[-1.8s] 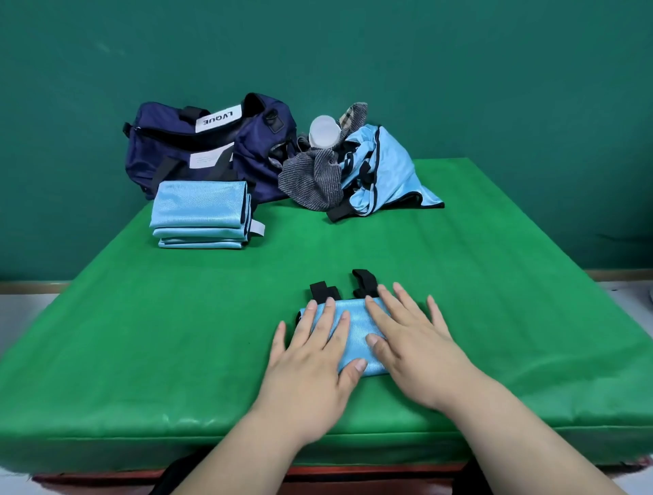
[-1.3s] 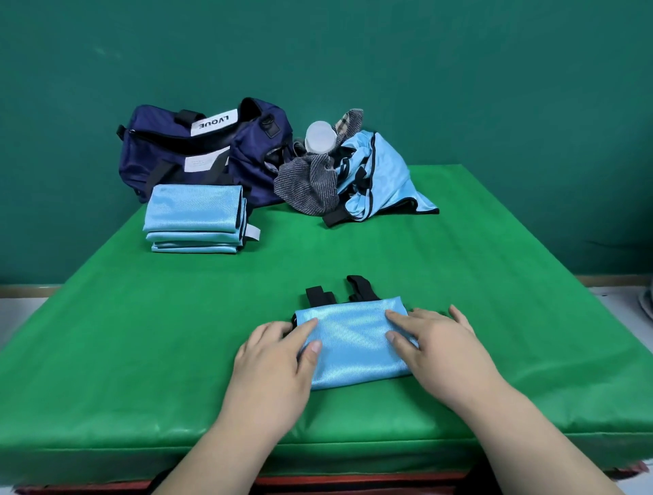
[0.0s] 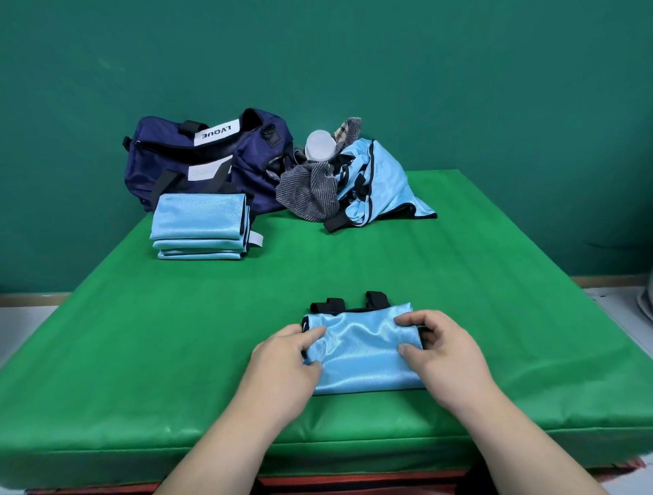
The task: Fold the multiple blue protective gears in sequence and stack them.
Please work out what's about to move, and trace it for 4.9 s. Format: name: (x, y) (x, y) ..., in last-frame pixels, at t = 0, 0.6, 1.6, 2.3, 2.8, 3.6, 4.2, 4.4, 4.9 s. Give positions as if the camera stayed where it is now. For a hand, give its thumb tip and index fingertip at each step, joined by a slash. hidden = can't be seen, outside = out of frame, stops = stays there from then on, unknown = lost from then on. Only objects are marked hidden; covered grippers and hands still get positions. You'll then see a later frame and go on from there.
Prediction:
light blue vest with black trim: (363, 349) (353, 357) (180, 234) (203, 210) (205, 214) (198, 213) stops
left hand: (313, 356)/(325, 317) (305, 380)/(305, 331) (132, 250)/(138, 211) (175, 222)/(180, 200) (174, 224)/(184, 205) (165, 220)/(180, 198) (155, 228)/(148, 199) (162, 244)/(146, 212) (301, 273)/(299, 239)
right hand: (400, 345)/(396, 324) (391, 360)/(390, 320) (230, 243)/(222, 207) (238, 214)/(232, 195) (237, 218)/(227, 199) (235, 220)/(226, 198) (224, 196)/(224, 174) (243, 212)/(244, 190) (352, 223)/(345, 209)

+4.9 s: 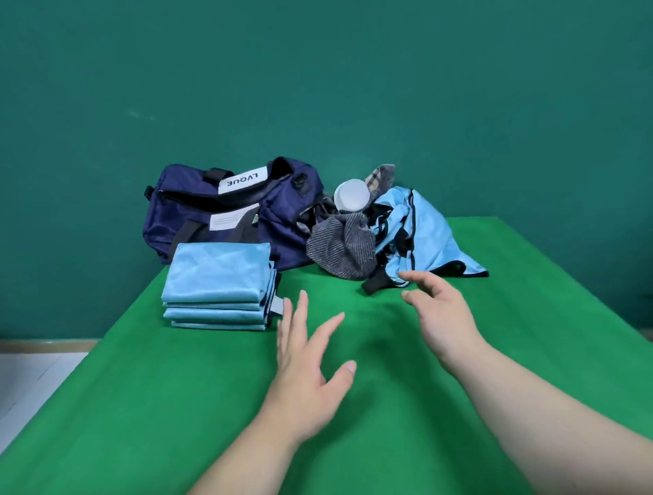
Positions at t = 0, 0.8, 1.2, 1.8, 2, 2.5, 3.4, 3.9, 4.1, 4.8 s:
light blue vest with black trim: (431, 236) (430, 232) (463, 267) (541, 415) (542, 428) (542, 428) (618, 458) (576, 427) (561, 415) (582, 419)
left hand: (351, 364)/(345, 316) (421, 324)/(420, 292) (441, 355)/(433, 311) outside outside outside outside (540, 417)/(518, 403) (520, 388)/(496, 379) (538, 391)/(539, 372)
right hand: (406, 294)/(397, 277) (456, 261)/(456, 258) (504, 297)/(510, 298) outside outside outside outside outside outside outside

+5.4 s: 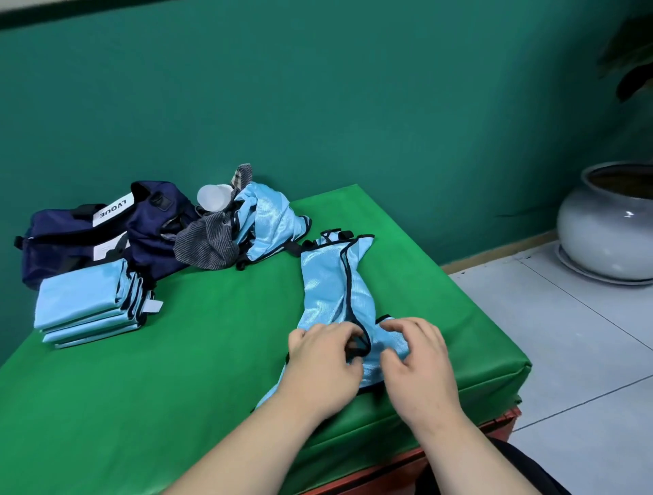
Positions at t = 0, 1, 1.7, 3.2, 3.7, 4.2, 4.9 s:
light blue vest with black trim: (333, 306) (341, 312) (315, 338) (296, 328) (296, 334) (291, 331) (248, 335)
left hand: (356, 352)/(363, 335) (340, 373)/(359, 367) (261, 409)/(265, 406) (191, 372)/(196, 364) (192, 390)/(196, 380) (189, 386)/(190, 376) (92, 338)/(79, 330)
right hand: (393, 351)/(381, 327) (389, 366)/(368, 326) (391, 353)/(373, 330) (410, 317)/(403, 310) (415, 324)/(404, 316) (412, 320)/(405, 311) (402, 266)/(402, 261)

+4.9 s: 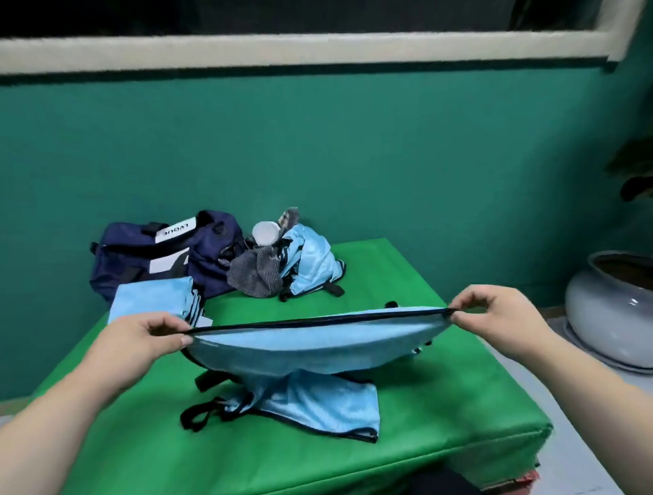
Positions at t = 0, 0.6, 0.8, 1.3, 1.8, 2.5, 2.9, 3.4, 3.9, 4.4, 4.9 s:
light blue vest with black trim: (318, 357) (255, 446) (261, 391) (275, 162) outside (303, 440) (311, 393) (316, 364) (318, 367) (313, 366) (313, 366)
right hand: (450, 318)/(453, 314) (601, 60)/(652, 23) (561, 83)/(593, 60) (425, 15)/(430, 7) outside (472, 364)/(477, 350) (427, 308)/(432, 302) (382, 292)/(380, 293) (375, 301)/(378, 294) (244, 368)/(247, 354) (211, 397)/(223, 362)

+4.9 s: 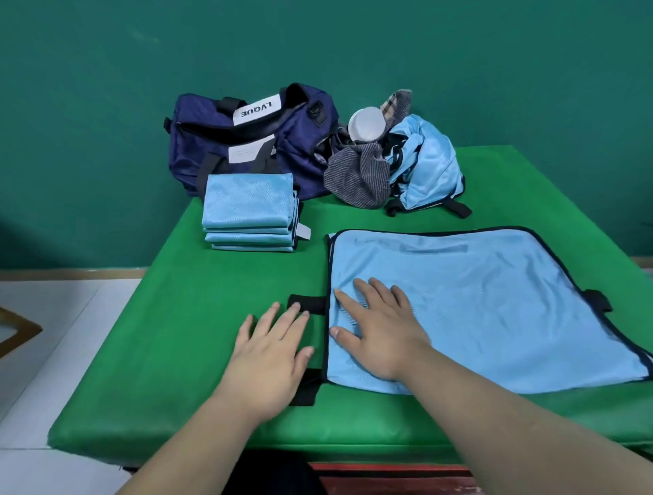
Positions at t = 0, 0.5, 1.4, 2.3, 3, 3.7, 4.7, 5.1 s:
left hand: (308, 345)/(306, 314) (308, 354)/(309, 335) (297, 374)/(297, 366) (310, 358)/(301, 332) (606, 369)/(578, 330) (628, 346)/(585, 304) (643, 349)/(597, 295) (634, 347)/(606, 299)
right hand: (335, 326)/(339, 286) (334, 326)/(338, 287) (330, 338)/(337, 290) (479, 361)/(473, 333) outside outside (605, 289)/(608, 291) (611, 290)/(611, 281)

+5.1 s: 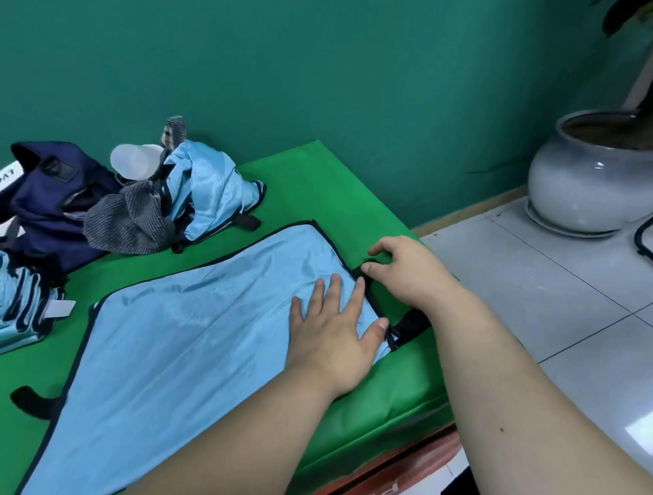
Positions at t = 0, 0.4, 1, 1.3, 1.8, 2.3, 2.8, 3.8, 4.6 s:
light blue vest with black trim: (204, 352) (204, 352) (204, 352) (204, 352) (204, 352) (208, 352) (208, 352) (208, 356) (200, 397)
left hand: (381, 316)/(358, 273) (350, 296)/(353, 280) outside outside outside outside outside outside outside
right hand: (363, 262)/(370, 252) (389, 293)/(380, 277) (344, 415)/(326, 399) (355, 410)/(338, 395) (385, 358)/(373, 352) (389, 358)/(371, 342) (389, 350)/(383, 346) (393, 360)/(387, 363) (406, 425)/(402, 430)

